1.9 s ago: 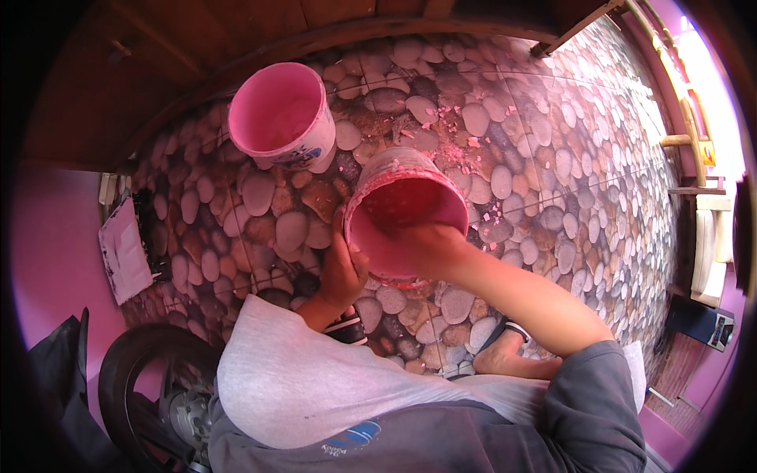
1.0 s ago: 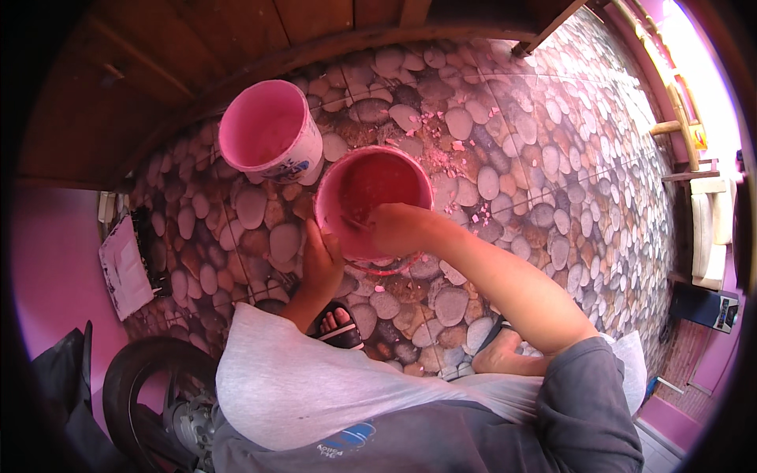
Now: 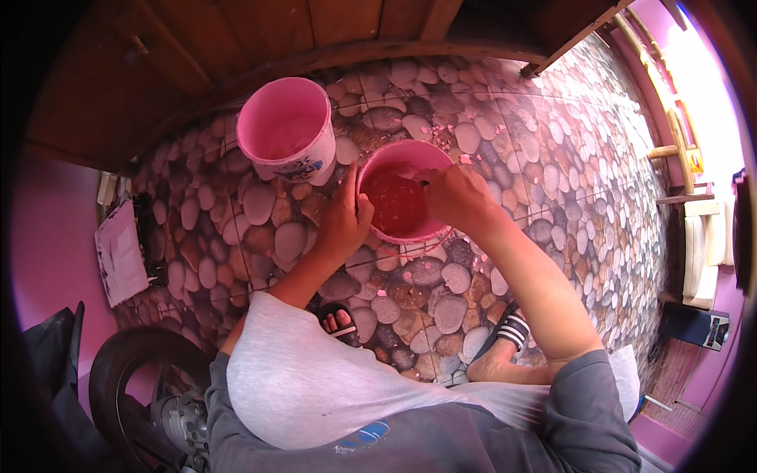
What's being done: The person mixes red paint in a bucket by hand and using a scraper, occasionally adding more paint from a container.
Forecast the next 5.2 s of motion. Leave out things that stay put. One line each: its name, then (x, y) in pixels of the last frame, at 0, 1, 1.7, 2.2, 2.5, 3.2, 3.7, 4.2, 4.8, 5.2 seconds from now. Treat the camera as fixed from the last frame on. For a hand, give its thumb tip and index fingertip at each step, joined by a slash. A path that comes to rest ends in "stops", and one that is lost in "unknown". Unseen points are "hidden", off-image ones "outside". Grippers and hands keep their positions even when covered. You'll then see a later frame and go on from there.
paint bucket with red bottom: (407, 193) (408, 196) (412, 211) (411, 217) (414, 217) (411, 218) (415, 219) (410, 208) (405, 206) (401, 207)
paint scraper with dark handle: (414, 177) (406, 186) (405, 213) (404, 236) (402, 236) (398, 225) (391, 217) (396, 196) (456, 147) (508, 107)
left hand: (364, 197)/(354, 164) (361, 203)/(353, 168) (360, 208)/(360, 172) (360, 216)/(358, 180) (363, 218)/(362, 180) (360, 218)/(358, 181) (360, 223)/(360, 186) (365, 225)/(356, 188) (364, 223)/(351, 189) (357, 218)/(354, 198)
right hand: (434, 190)/(428, 187) (422, 200)/(413, 196) (410, 210)/(408, 208) (423, 237)/(423, 235) (424, 234)/(426, 233) (419, 226)/(418, 227) (404, 223)/(401, 222) (413, 217)/(412, 214) (416, 228)/(418, 229) (516, 141)/(528, 160)

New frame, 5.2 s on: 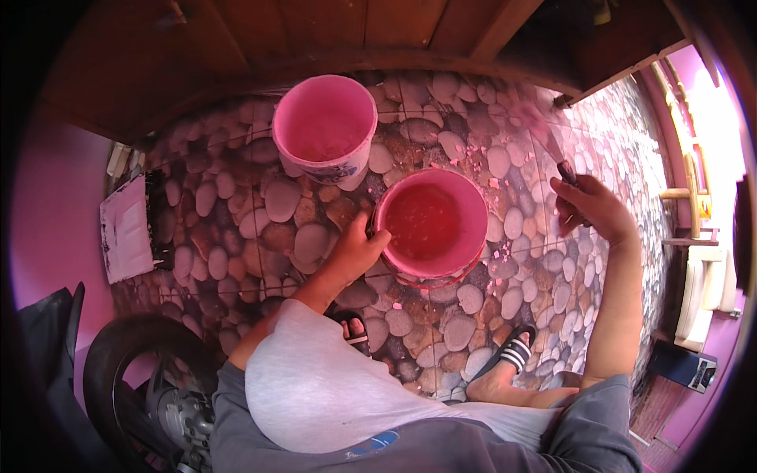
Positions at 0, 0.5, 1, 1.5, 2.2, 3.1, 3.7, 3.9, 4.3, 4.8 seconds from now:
paint bucket with red bottom: (432, 226) (370, 34) (297, 93) (410, 48) (446, 224) (420, 224) (414, 215) (416, 205) (434, 226) (443, 231)
paint scraper with dark handle: (551, 147) (490, 19) (364, 73) outside (466, 153) (420, 214) (398, 211) (393, 209) (425, 206) hidden
left hand: (388, 232)/(384, 210) (273, 104)/(268, 71) (232, 121)/(259, 103) (319, 99)/(336, 74) (405, 214)/(388, 228) (376, 225)/(369, 233) (366, 222)/(362, 230) (372, 220)/(368, 234) (395, 239)/(383, 241) (404, 248)/(396, 223)
right hand: (555, 181)/(561, 200) (460, 66)/(437, 61) (339, 149)/(358, 90) (501, 43)/(503, 71) (483, 168)/(492, 206) (439, 239)/(435, 228) (413, 249)/(414, 229) (400, 249)/(400, 233) (439, 223)/(438, 222) (450, 253)/(450, 251)

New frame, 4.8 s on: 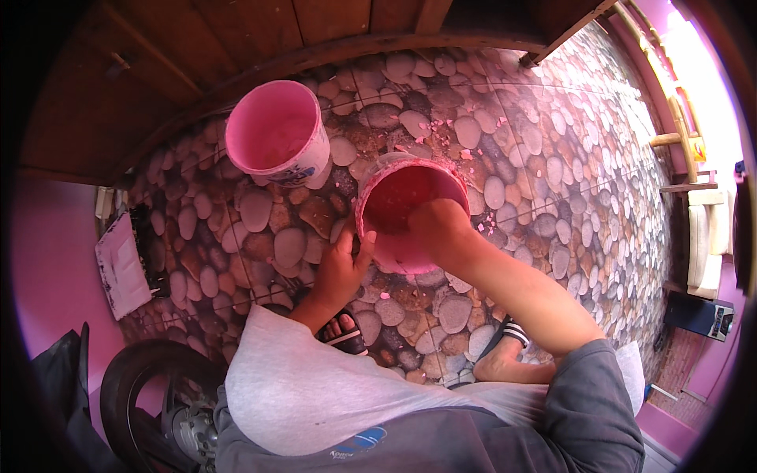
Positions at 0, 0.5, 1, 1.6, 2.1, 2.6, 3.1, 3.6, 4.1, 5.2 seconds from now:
paint bucket with red bottom: (412, 213) (414, 220) (428, 219) (414, 206) stops
paint scraper with dark handle: hidden hidden hidden (414, 180) (407, 187) (400, 195) (394, 202) stops
left hand: (373, 237)/(362, 213) (375, 246)/(363, 215) (396, 241)/(380, 208) (378, 218)/(369, 204) stops
right hand: (426, 235)/(427, 233) (436, 252)/(436, 249) (421, 261)/(421, 256) (422, 197)/(420, 196) (422, 221)/(425, 221) (424, 221)/(421, 215) (408, 220)/(407, 218) (415, 211)/(410, 209) (410, 216)/(411, 219) (408, 221)/(400, 213)

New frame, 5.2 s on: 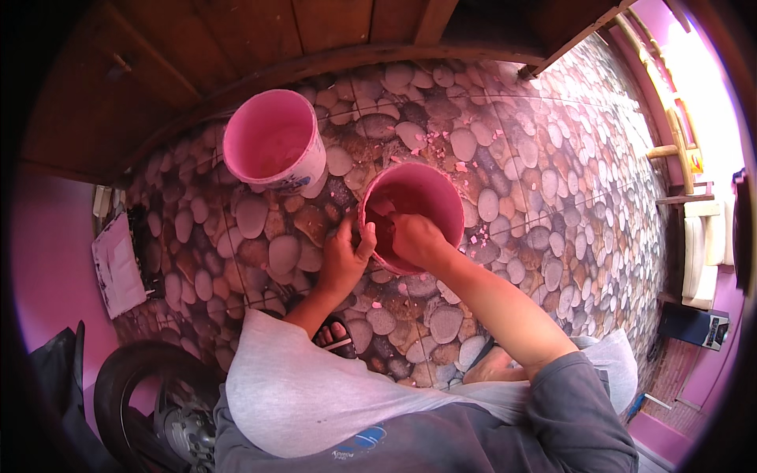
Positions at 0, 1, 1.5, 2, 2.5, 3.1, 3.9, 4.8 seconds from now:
paint bucket with red bottom: (410, 218) (407, 214) (408, 214) (408, 215) (431, 204) (293, 52) (251, 105) (412, 228)
paint scraper with dark handle: (386, 210) (393, 189) (394, 193) (405, 195) (415, 216) (443, 76) (313, 87) (420, 150)
left hand: (374, 228)/(366, 213) (371, 230)/(357, 200) (375, 232)/(354, 201) (363, 222)/(349, 202) (381, 224)/(371, 183) (243, 126)/(206, 87) (238, 163)/(208, 132) (382, 252)/(392, 278)
right hand: (401, 232)/(393, 224) (407, 202)/(406, 200) (407, 208)/(408, 208) (422, 209)/(409, 201) (444, 237)/(442, 215) (444, 33)/(397, 81) (289, 146)/(309, 108) (432, 177)/(457, 187)

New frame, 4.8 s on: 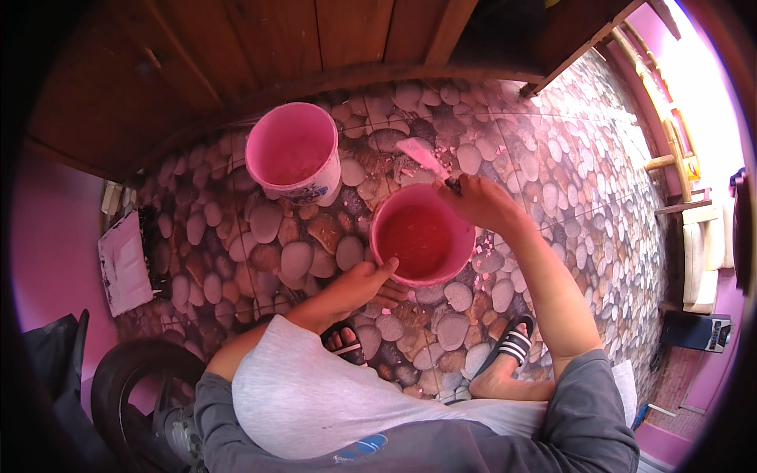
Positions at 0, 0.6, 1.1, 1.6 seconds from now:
paint scraper with dark handle: (429, 162) (447, 220) (417, 240) (416, 242)
left hand: (395, 256)/(402, 282) (380, 245)/(375, 215) (385, 249)/(382, 220) (388, 249)/(382, 220)
right hand: (441, 186)/(464, 197) (501, 247)/(488, 223) (433, 267)/(433, 267) (424, 269)/(426, 272)

